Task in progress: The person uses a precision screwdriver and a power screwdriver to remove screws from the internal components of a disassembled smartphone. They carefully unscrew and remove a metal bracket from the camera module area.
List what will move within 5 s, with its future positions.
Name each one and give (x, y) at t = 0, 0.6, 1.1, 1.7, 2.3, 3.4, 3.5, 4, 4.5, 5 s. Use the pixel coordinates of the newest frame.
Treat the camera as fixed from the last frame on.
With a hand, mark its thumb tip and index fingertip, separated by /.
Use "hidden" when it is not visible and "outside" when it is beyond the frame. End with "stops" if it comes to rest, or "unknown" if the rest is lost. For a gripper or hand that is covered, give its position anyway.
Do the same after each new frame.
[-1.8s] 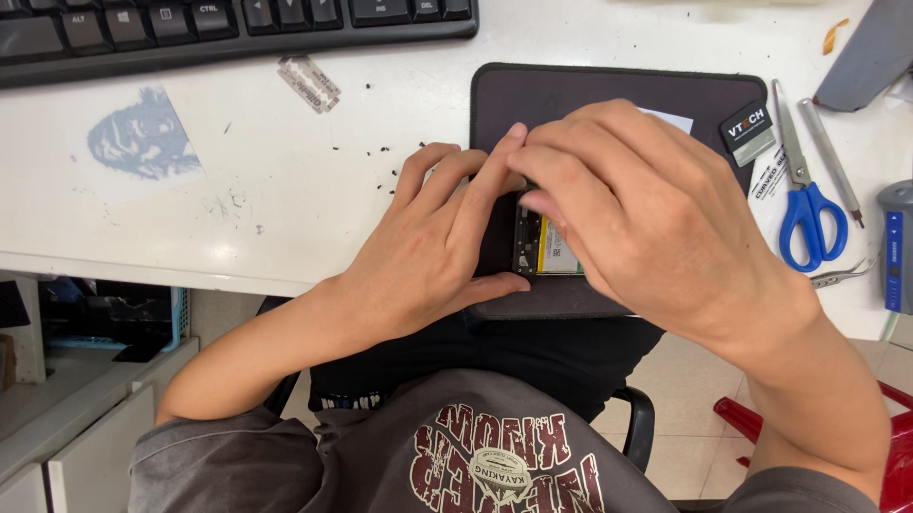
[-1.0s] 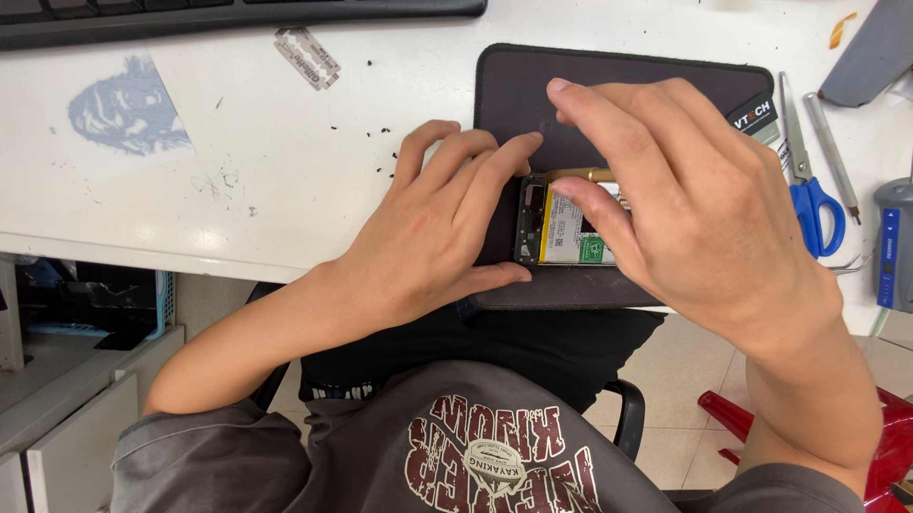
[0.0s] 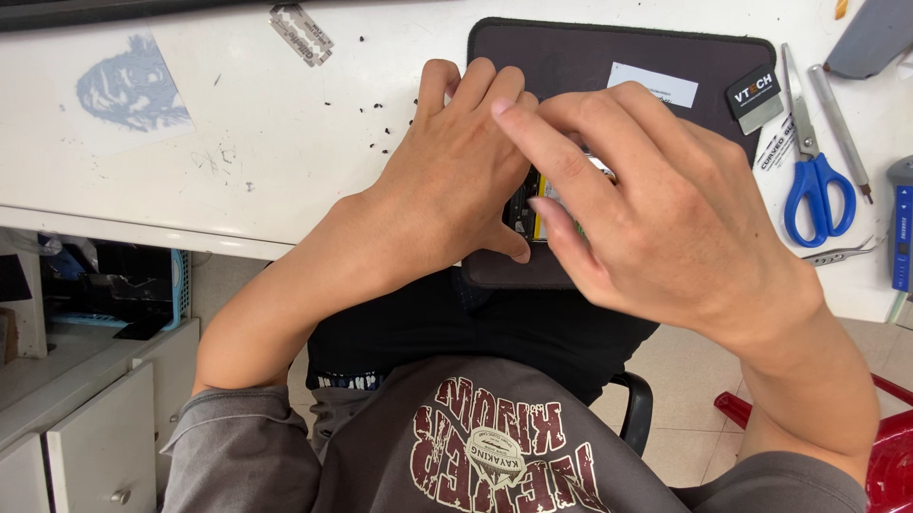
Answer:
gold precision screwdriver: (599, 167) (602, 207) (585, 209) (633, 177) (663, 139) hidden hidden (534, 186) (557, 182) (538, 179)
left hand: (517, 254)/(524, 143) (514, 257)/(520, 138) (519, 258)/(521, 140) (526, 217)/(525, 134) (536, 109)/(531, 109) (520, 269)/(499, 252) (519, 268)/(499, 251) (498, 225)/(480, 213) (493, 190)/(499, 171) (499, 178)/(489, 172)
right hand: (559, 185)/(511, 109) (561, 190)/(504, 136) (562, 188)/(500, 146) (609, 175)/(650, 112) (656, 134)/(723, 65) (523, 191)/(541, 173) (532, 199)/(503, 169) (546, 190)/(505, 122) (581, 193)/(519, 98) (554, 188)/(502, 115)

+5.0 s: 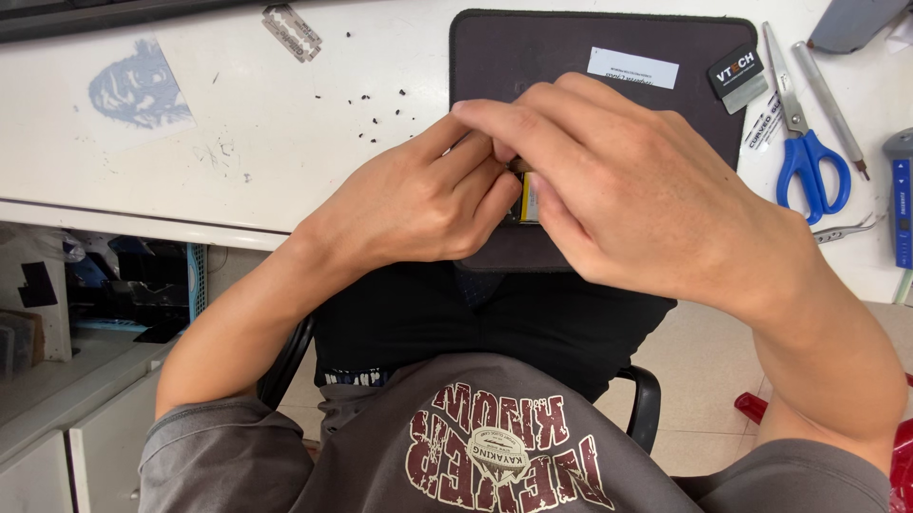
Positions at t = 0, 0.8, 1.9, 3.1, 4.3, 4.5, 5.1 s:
gold precision screwdriver: (519, 167) (522, 162) (627, 104) (608, 118) hidden hidden hidden
left hand: (490, 172)/(479, 166) (485, 172)/(474, 171) (501, 181)/(500, 163) (492, 193)/(506, 170) (482, 193)/(510, 166) stops
right hand: (537, 176)/(480, 104) (530, 175)/(482, 93) (603, 102)/(637, 31) (589, 105)/(626, 43) (510, 159)/(521, 125) (534, 159)/(519, 113) (528, 156)/(513, 75)

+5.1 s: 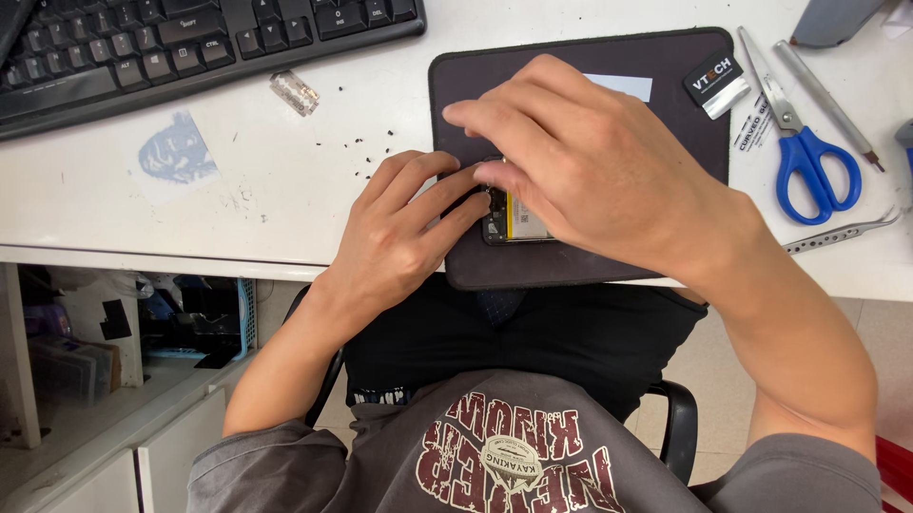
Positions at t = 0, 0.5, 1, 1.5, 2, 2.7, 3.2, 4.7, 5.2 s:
gold precision screwdriver: hidden (533, 144) (553, 140) (578, 142) (550, 167) hidden hidden hidden hidden
left hand: (461, 220)/(479, 193) (465, 217)/(480, 194) (473, 211)/(477, 191) (487, 201)/(482, 190) (444, 170)/(442, 164) (429, 158)/(431, 145) (455, 199)/(439, 192) (464, 229)/(476, 213) (464, 230)/(475, 213)
right hand: (485, 188)/(456, 120) (515, 168)/(480, 96) (539, 164)/(516, 84) (566, 157)/(558, 75) (536, 180)/(524, 103) (477, 215)/(467, 188) (492, 221)/(437, 152) (495, 208)/(445, 136) (487, 195)/(437, 126)

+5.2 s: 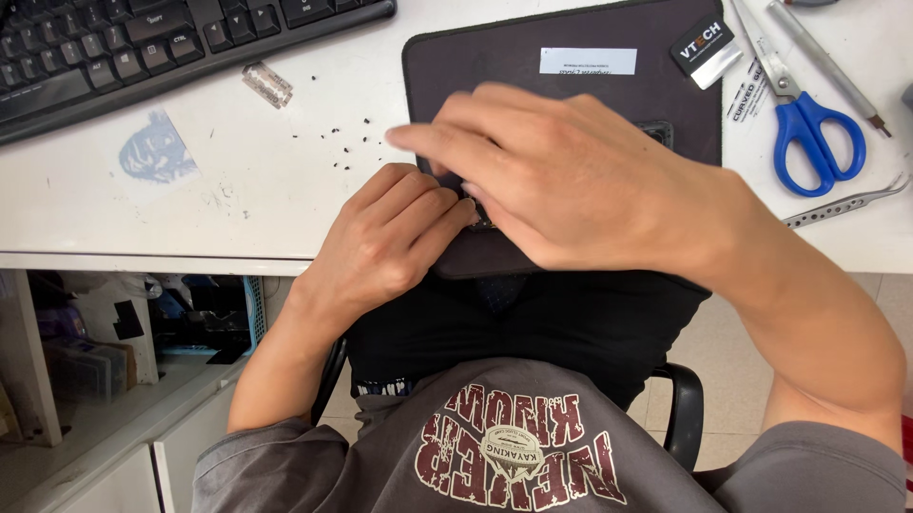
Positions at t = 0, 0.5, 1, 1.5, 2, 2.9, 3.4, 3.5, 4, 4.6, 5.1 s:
gold precision screwdriver: hidden (481, 179) (487, 172) (536, 141) (674, 161) (804, 158) (813, 144) (777, 156) (531, 144) hidden hidden
left hand: (453, 220)/(462, 202) (451, 223)/(465, 203) (452, 217)/(464, 200) (463, 212)/(454, 194) (459, 215)/(457, 201) outside outside (553, 122)/(583, 45) (491, 218)/(494, 115) (492, 212)/(492, 120) (493, 215)/(489, 121)
right hand: (468, 183)/(408, 113) (485, 181)/(418, 118) (491, 192)/(431, 126) (521, 155)/(491, 74) (669, 160)/(693, 77) (802, 144)/(839, 78) (776, 153)/(863, 80) (739, 158)/(837, 81) (516, 161)/(531, 87) (476, 188)/(504, 167) (485, 188)/(452, 149)

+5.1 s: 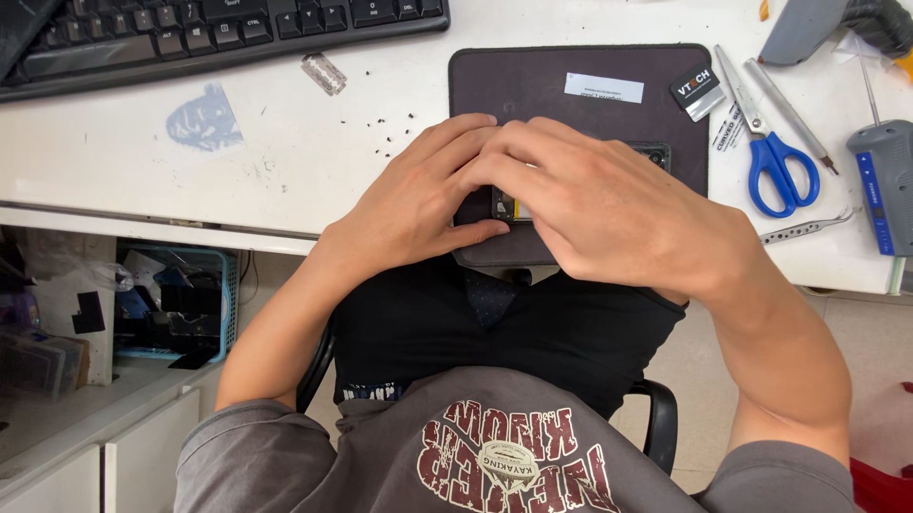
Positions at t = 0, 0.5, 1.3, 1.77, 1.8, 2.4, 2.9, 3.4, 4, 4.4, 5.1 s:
left hand: (504, 230)/(511, 148) (504, 232)/(504, 148) (497, 228)/(500, 174) (500, 229)/(509, 168) (500, 229)/(509, 168) (503, 231)/(511, 167) (493, 224)/(501, 156) (490, 235)/(487, 192) (496, 224)/(501, 203) (493, 223)/(502, 204) (485, 226)/(502, 203)
right hand: (510, 201)/(489, 165) (510, 208)/(466, 128) (509, 207)/(465, 143) (523, 219)/(464, 162) (523, 221)/(466, 163) (508, 223)/(459, 171) (507, 213)/(470, 149) (537, 203)/(504, 131) (528, 175)/(570, 109) (524, 181)/(562, 115) (524, 179)/(560, 119)

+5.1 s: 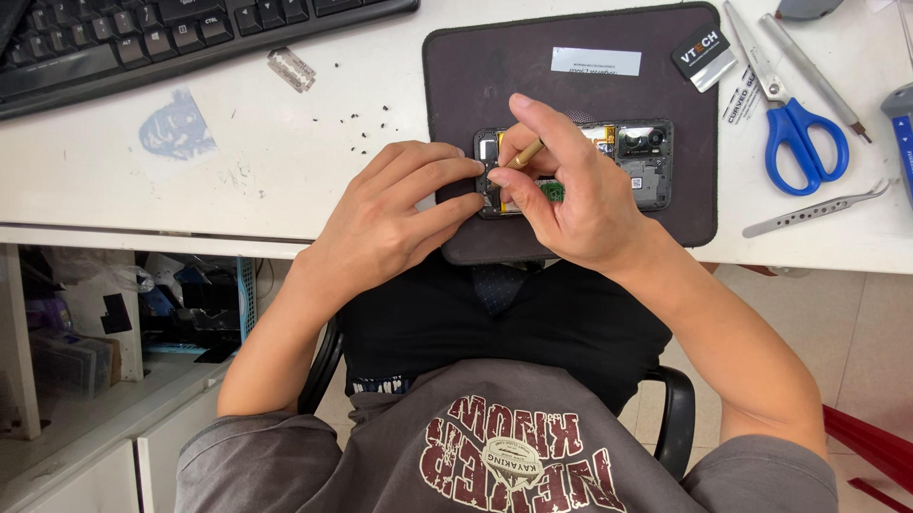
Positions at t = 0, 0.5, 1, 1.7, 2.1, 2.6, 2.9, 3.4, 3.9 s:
gold precision screwdriver: (524, 155) (506, 171) (503, 168) (499, 151) (503, 141) (508, 135) (511, 123) (518, 118) (516, 128)
right hand: (498, 170)/(524, 105) (501, 177)/(489, 130) (482, 179)/(481, 124) (489, 166)/(464, 104) (496, 158)/(479, 84) (499, 144)/(493, 63) (496, 141)/(500, 45) (509, 148)/(515, 38) (494, 144)/(504, 44)

